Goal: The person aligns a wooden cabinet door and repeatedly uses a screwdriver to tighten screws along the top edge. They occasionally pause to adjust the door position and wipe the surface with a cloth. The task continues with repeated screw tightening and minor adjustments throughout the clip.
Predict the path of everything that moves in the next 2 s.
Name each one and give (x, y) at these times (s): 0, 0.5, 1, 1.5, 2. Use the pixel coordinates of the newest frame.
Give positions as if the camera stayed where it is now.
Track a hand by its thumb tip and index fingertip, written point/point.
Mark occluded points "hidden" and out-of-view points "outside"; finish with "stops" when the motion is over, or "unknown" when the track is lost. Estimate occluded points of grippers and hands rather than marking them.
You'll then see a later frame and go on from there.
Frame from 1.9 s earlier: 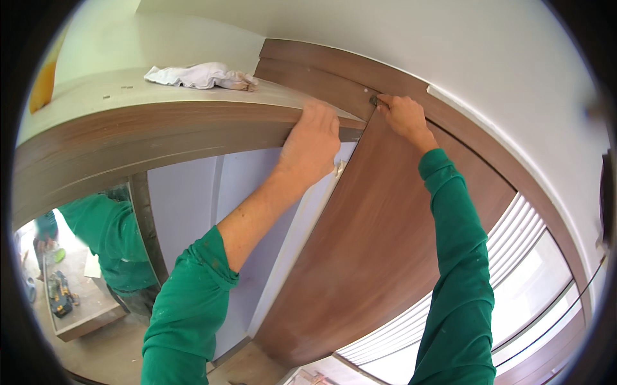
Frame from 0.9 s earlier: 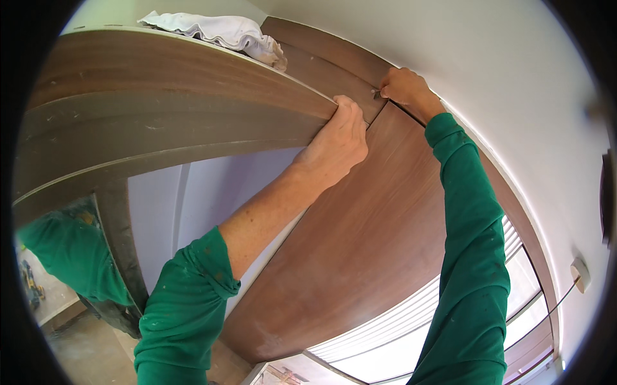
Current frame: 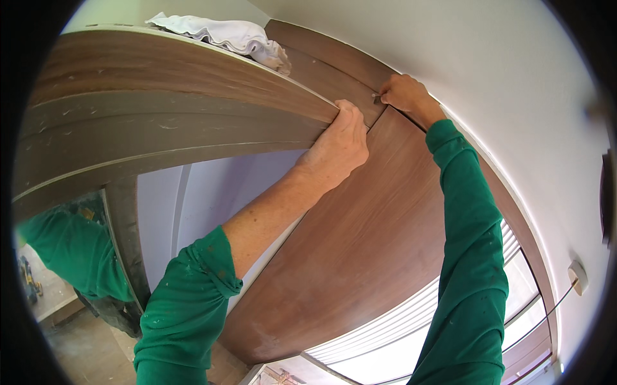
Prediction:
right hand: (387, 97)/(384, 94) (387, 96)/(391, 95) (382, 103)/(381, 99) (379, 95)/(386, 94) (376, 103)/(378, 102)

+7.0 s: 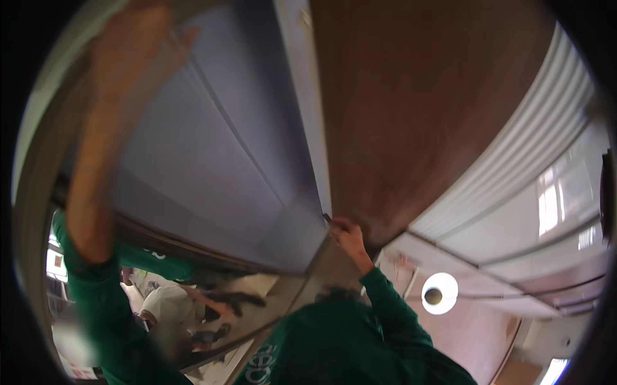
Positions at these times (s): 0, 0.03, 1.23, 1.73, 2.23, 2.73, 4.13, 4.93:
small metal scraper with wooden handle: (330, 221) (331, 211) outside stops
left hand: (176, 33)/outside (176, 33)/outside (179, 27)/(164, 6) (175, 27)/(161, 11) (178, 37)/(169, 17) stops
right hand: (324, 230)/(325, 225) (332, 219)/(332, 213) outside outside outside outside outside outside

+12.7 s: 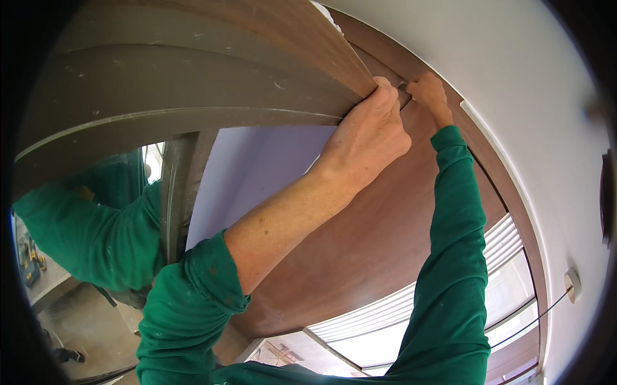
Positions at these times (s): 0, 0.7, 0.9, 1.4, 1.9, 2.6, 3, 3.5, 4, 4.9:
small metal scraper with wooden handle: (406, 88) (408, 96) (417, 96) (376, 69) (351, 50) (351, 49) (351, 49) (349, 48) (348, 48) (478, 140)
left hand: (360, 125)/(362, 119) (354, 122)/(359, 113) (356, 125)/(363, 115) (352, 127)/(359, 111) (357, 125)/(370, 100) (364, 122)/(372, 102) (363, 122)/(369, 101) (363, 122)/(369, 101) (361, 122)/(366, 104) (374, 92)/(379, 73)
right hand: (410, 88)/(414, 87) (411, 100)/(413, 93) (415, 100)/(420, 92) (380, 73)/(381, 71) (350, 49)/(354, 50) (352, 38)/(357, 39) (353, 45)/(355, 46) (352, 42)/(359, 41) (352, 46)/(357, 43) (477, 148)/(483, 146)

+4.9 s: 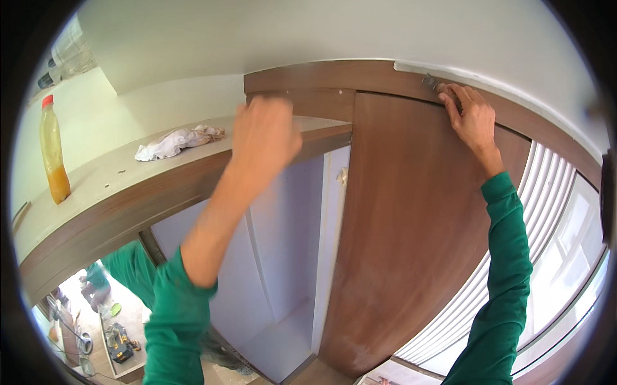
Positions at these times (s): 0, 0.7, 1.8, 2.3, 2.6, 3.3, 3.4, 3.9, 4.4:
small metal scraper with wooden handle: (438, 86) (436, 92) hidden (433, 95) (373, 112) (356, 95) (347, 93) (327, 91) (326, 92)
left hand: (286, 131)/(282, 112) (328, 93)/(318, 99) (313, 87)/(304, 78) (342, 143)/(321, 126) (331, 153)/(320, 126) (338, 150)/(328, 135) (336, 150)/(327, 133) (339, 151)/(330, 136) (344, 151)/(332, 136)
right hand: (443, 95)/(449, 88) (441, 97)/(449, 94) (444, 99)/(451, 97) (439, 105)/(443, 93) (381, 117)/(380, 108) (353, 97)/(360, 96) (350, 95)/(357, 94) (334, 92)/(342, 91) (327, 93)/(335, 92)

